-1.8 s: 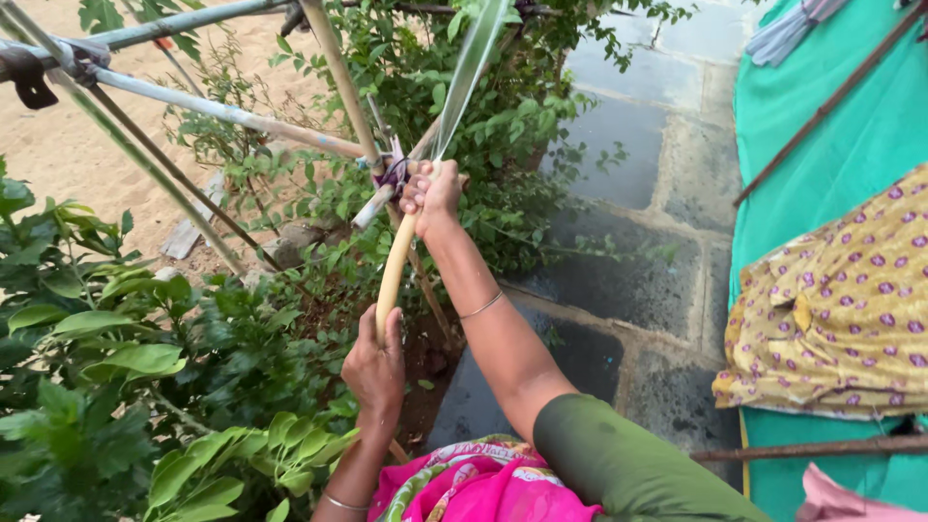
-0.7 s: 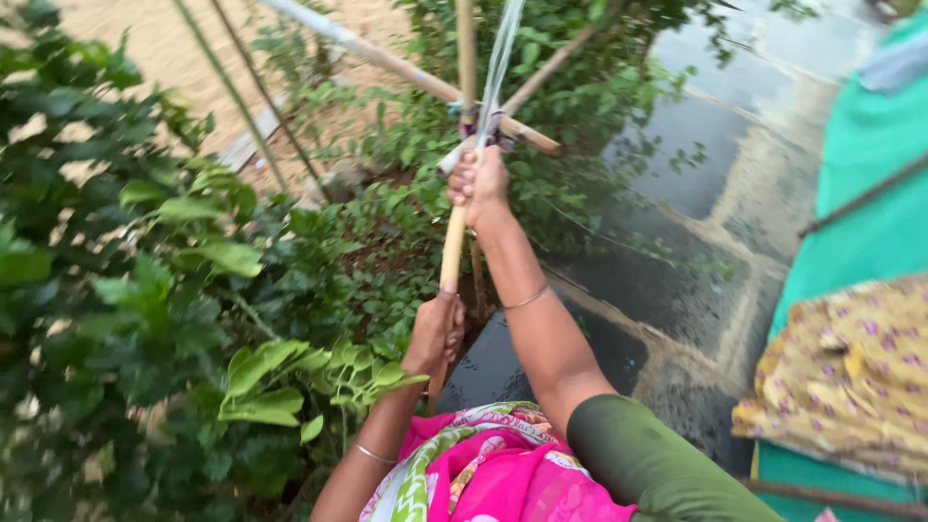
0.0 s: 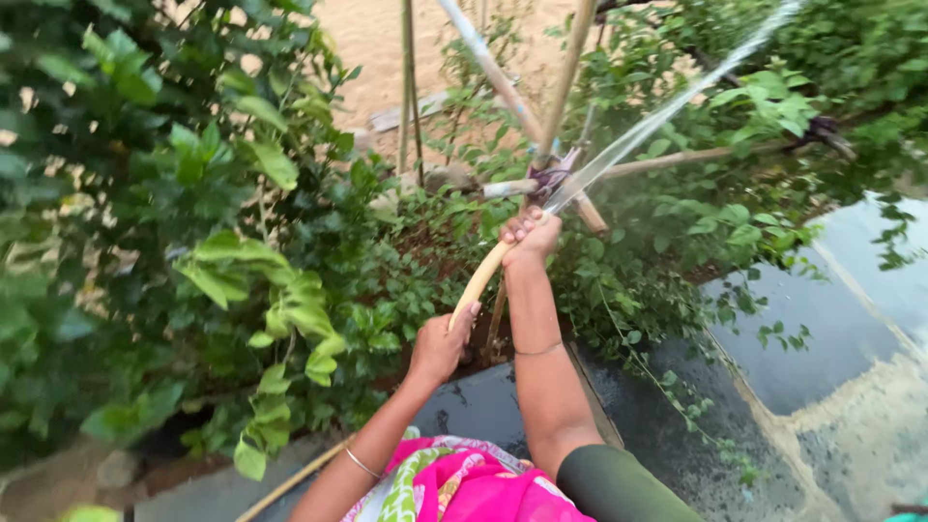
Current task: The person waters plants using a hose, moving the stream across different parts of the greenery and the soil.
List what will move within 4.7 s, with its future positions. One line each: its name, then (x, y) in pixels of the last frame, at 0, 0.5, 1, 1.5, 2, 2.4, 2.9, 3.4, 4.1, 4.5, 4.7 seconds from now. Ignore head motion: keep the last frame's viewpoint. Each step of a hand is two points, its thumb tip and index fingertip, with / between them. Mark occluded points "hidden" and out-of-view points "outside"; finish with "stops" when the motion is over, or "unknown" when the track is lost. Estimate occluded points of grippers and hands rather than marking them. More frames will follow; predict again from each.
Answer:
yellow garden hose: (480, 278) (420, 309) (338, 368) (250, 449) (165, 474) (188, 476) (231, 509) (242, 487) (281, 472) (301, 490) (299, 481)
left hand: (473, 307)/(465, 343) (422, 341)/(427, 381) (337, 416)/(365, 439) (268, 486)/(300, 504) (165, 484)/(217, 491) (172, 481)/(222, 477) (221, 506)/(262, 501) (242, 485)/(278, 477) (279, 516)/(314, 489) (304, 496)/(334, 478) (306, 492)/(328, 467)
right hand: (550, 211)/(538, 216) (449, 230)/(444, 235) (321, 278)/(316, 296) (328, 284)/(326, 274) (298, 460)/(288, 464) outside outside outside (296, 474)/(304, 497) (325, 499)/(332, 521) (335, 504)/outside

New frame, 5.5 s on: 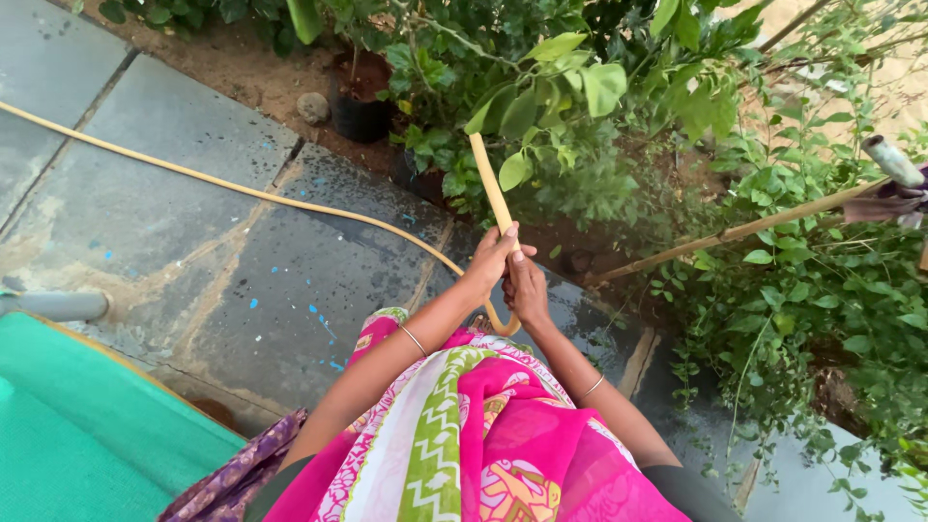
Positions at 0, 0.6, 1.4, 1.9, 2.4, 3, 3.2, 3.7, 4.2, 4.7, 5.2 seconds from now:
yellow garden hose: (502, 215) (498, 215) (493, 211) (490, 205) (490, 198) (526, 132) (532, 95) (519, 107) (509, 105) (566, 164) (558, 186)
left hand: (511, 229)/(519, 228) (506, 228)/(511, 225) (502, 228)/(506, 222) (501, 229)/(504, 226) (501, 223)/(506, 213) (531, 162)/(535, 145) (538, 121)/(544, 106) (516, 133)/(528, 130) (513, 164)/(520, 167) (539, 228)/(525, 232) (529, 243)/(515, 244)
right hand: (521, 252)/(506, 274) (516, 249)/(502, 273) (511, 247)/(499, 270) (509, 247)/(496, 269) (507, 243)/(496, 265) (533, 188)/(512, 203) (541, 153)/(517, 165) (552, 136)/(558, 112) (509, 99)/(503, 92) (603, 54)/(578, 57) (598, 73)/(578, 78)

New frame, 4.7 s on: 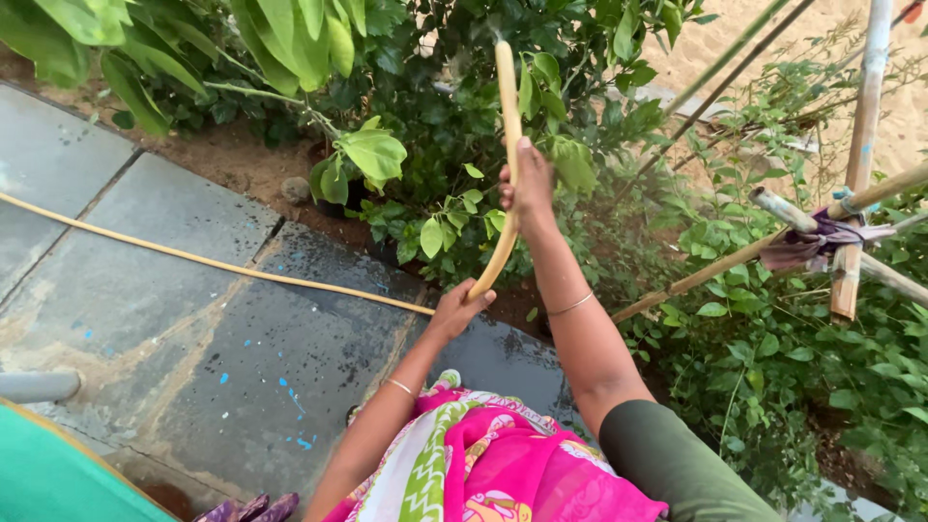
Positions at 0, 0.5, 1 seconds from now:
yellow garden hose: (508, 235) (502, 256) (449, 295)
left hand: (493, 295)/(481, 298) (480, 312)/(469, 313) (422, 338)/(402, 346)
right hand: (523, 141)/(504, 144) (524, 156)/(509, 159) (477, 196)/(464, 209)

